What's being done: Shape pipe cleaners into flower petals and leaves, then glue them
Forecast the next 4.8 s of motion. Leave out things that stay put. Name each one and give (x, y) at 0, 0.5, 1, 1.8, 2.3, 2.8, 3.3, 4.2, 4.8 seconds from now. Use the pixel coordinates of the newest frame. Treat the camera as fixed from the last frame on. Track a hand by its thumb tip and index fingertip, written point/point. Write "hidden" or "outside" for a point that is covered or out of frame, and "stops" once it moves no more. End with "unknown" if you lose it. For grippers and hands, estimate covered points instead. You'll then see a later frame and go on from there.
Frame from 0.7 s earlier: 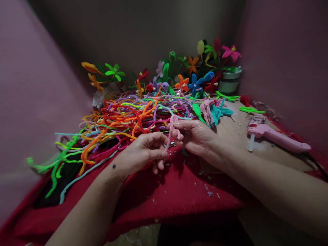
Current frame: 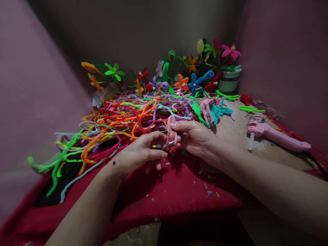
pink pipe cleaner petal: (171, 129) (167, 131) (171, 133) (162, 128) (164, 127) (165, 127) (168, 128) (166, 131) (166, 134)
left hand: (171, 152)/(171, 145) (168, 133)/(165, 141) (172, 139)/(167, 143) (162, 134)/(161, 135) (166, 136)/(164, 136) (164, 138)/(164, 136) (164, 137)/(167, 134) (166, 137)/(167, 139) (169, 142)/(164, 144)
right hand: (171, 127)/(174, 129) (166, 131)/(167, 134) (170, 123)/(173, 131) (161, 140)/(168, 143) (163, 129)/(170, 133) (165, 134)/(167, 139) (164, 133)/(170, 140) (165, 131)/(167, 132) (163, 129)/(169, 138)

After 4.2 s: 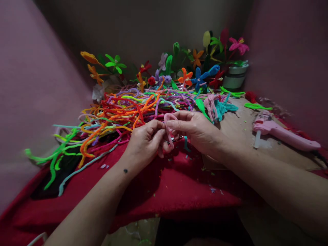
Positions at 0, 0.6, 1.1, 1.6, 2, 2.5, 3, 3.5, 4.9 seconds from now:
pink pipe cleaner petal: (170, 125) (170, 128) (170, 129) (169, 131) (169, 130) (169, 133) (168, 132) (170, 130) (165, 138)
left hand: (169, 131)/(170, 133) (172, 136)/(167, 139) (170, 136)/(168, 140) (164, 138)/(163, 141) (162, 130)/(163, 126) (172, 139)/(169, 145) (171, 137)/(167, 143) (168, 140)/(170, 141) (164, 130)/(163, 131)
right hand: (169, 124)/(170, 126) (167, 123)/(172, 132) (167, 126)/(172, 131) (170, 127)/(171, 130) (170, 125)/(173, 129) (170, 123)/(174, 131) (169, 121)/(173, 131) (168, 127)/(171, 135) (161, 140)/(168, 149)

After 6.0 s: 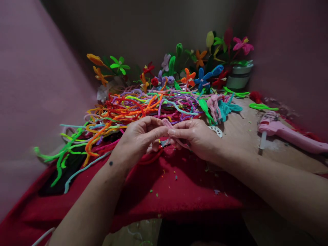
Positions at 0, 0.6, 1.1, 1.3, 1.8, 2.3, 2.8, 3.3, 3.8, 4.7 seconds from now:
pink pipe cleaner petal: (169, 128) (166, 126) (168, 128) (169, 129) (169, 130) (169, 130) (169, 130) (170, 138) (172, 143) (175, 127)
left hand: (169, 130)/(168, 129) (171, 130)/(171, 132) (170, 130)/(171, 130) (170, 133)/(171, 133) (169, 135)/(170, 136) (170, 136)/(172, 136) (171, 133)/(171, 133) (170, 130)/(168, 134) (172, 134)/(168, 139) (171, 133)/(169, 139)
right hand: (167, 131)/(172, 142) (168, 134)/(172, 135) (170, 131)/(170, 133) (174, 132)/(172, 137) (173, 134)/(173, 139) (174, 135)/(174, 140) (172, 138)/(173, 145) (167, 140)/(172, 148) (165, 144)/(171, 150) (170, 128)/(179, 136)

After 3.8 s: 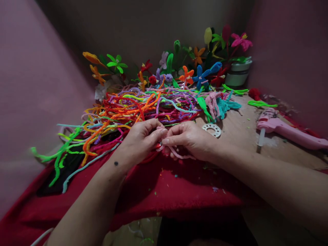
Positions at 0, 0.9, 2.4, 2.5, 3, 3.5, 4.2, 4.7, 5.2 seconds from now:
pink pipe cleaner petal: (169, 141) (172, 126) (168, 135) (166, 135) (169, 136) (170, 130) (170, 126) stops
left hand: (169, 132)/(165, 137) (169, 132)/(166, 137) (172, 135)/(168, 137) (173, 136)/(168, 138) (170, 129)/(168, 134) (170, 125)/(167, 131) (174, 133)/(168, 130) (174, 131)/(173, 134) (174, 130)/(173, 136)
right hand: (162, 142)/(168, 148) (167, 126)/(176, 134) (162, 144)/(174, 148) (162, 145)/(172, 149) (166, 142)/(176, 143) (166, 134)/(177, 139) (168, 122)/(173, 134) (169, 124)/(170, 125) (171, 125)/(174, 126)

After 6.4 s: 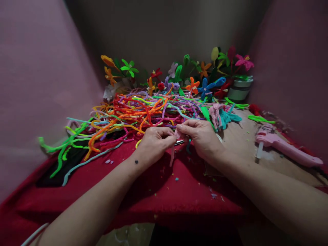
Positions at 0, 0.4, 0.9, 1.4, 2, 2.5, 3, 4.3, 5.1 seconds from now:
pink pipe cleaner petal: (176, 135) (176, 129) (184, 123) (182, 127) (180, 128) (179, 129) (181, 126) (181, 124) (184, 119)
left hand: (179, 137)/(176, 146) (176, 132)/(174, 137) (183, 125)/(183, 133) (183, 128)/(180, 135) (184, 129)/(179, 137) (180, 132)/(179, 138) (183, 129)/(180, 137) (178, 126)/(177, 132) (177, 118)/(178, 124)
right hand: (178, 125)/(179, 134) (180, 126)/(178, 128) (186, 119)/(185, 121) (185, 123)/(183, 119) (184, 120)/(181, 120) (178, 125)/(178, 125) (187, 113)/(180, 125) (177, 126)/(181, 132) (180, 122)/(180, 124)

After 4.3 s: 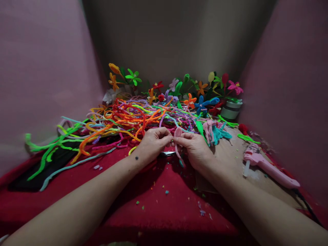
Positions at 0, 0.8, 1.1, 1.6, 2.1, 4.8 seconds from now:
pink pipe cleaner petal: (177, 136) (180, 132) (181, 133) (181, 134) (181, 133) (213, 111)
left hand: (173, 138)/(172, 143) (174, 131)/(174, 136) (182, 143)/(180, 150) (185, 154)/(179, 154) (177, 135)/(172, 140) unknown
right hand: (173, 138)/(176, 144) (176, 134)/(176, 136) (178, 133)/(177, 134) (178, 134)/(179, 137) (178, 135)/(180, 140) (212, 112)/(209, 119)

